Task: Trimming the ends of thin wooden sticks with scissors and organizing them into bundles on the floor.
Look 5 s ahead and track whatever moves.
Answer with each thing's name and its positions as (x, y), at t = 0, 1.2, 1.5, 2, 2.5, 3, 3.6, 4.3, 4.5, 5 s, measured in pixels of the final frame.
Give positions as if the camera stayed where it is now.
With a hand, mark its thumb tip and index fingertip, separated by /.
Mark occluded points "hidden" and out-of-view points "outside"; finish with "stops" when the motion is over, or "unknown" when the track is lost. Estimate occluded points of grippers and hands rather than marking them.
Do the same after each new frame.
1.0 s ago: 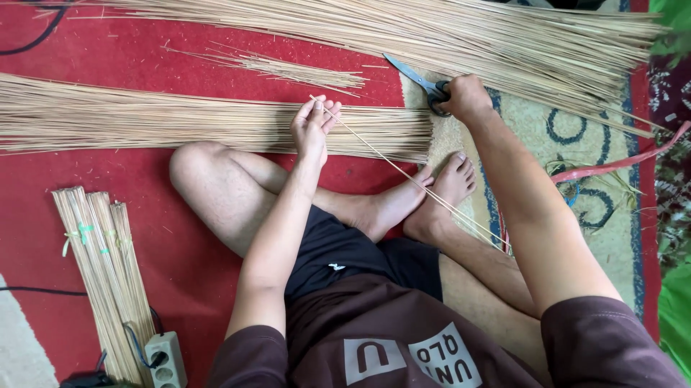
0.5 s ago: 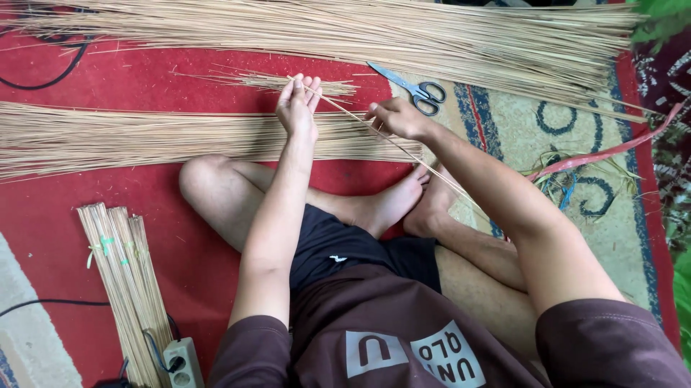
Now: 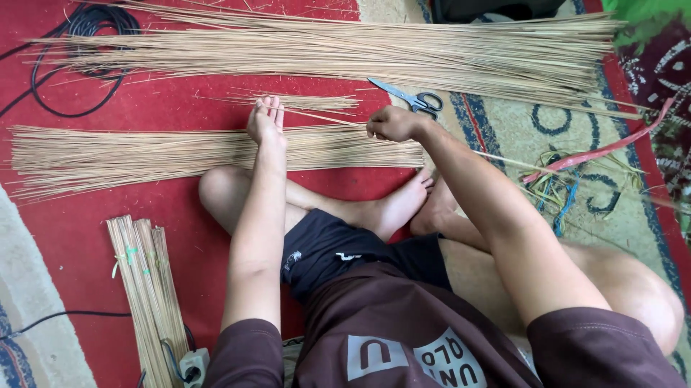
few long thin wooden sticks: (459, 148) (427, 132) (384, 127) (331, 127) (323, 130) (301, 130) (263, 133) (248, 125) stops
left hand: (255, 104)/(256, 100) (311, 119)/(318, 118) (313, 130)/(314, 126) (300, 132)/(300, 130) (317, 135)/(318, 134) (349, 130)/(348, 130) (348, 135)/(350, 134) (335, 130)/(336, 132) (334, 131)/(336, 133) (333, 137)/(331, 135)
right hand: (370, 126)/(372, 138) (357, 122)/(357, 128) (364, 126)/(367, 128) (387, 131)/(391, 130) (382, 132)/(387, 131) (378, 129)/(381, 128) (378, 130)/(380, 131) (414, 126)/(412, 123) (419, 126)/(414, 124) (417, 130)/(417, 126)

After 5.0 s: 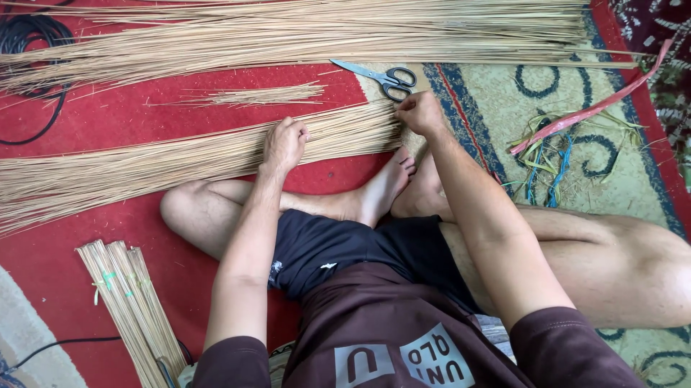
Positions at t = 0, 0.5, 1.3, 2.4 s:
left hand: (306, 138)/(304, 136) (291, 132)/(289, 129) (281, 132)/(282, 129) (279, 135)/(280, 133)
right hand: (398, 115)/(398, 111) (405, 108)/(400, 105) (339, 79)/(339, 75) (340, 81)/(344, 81)

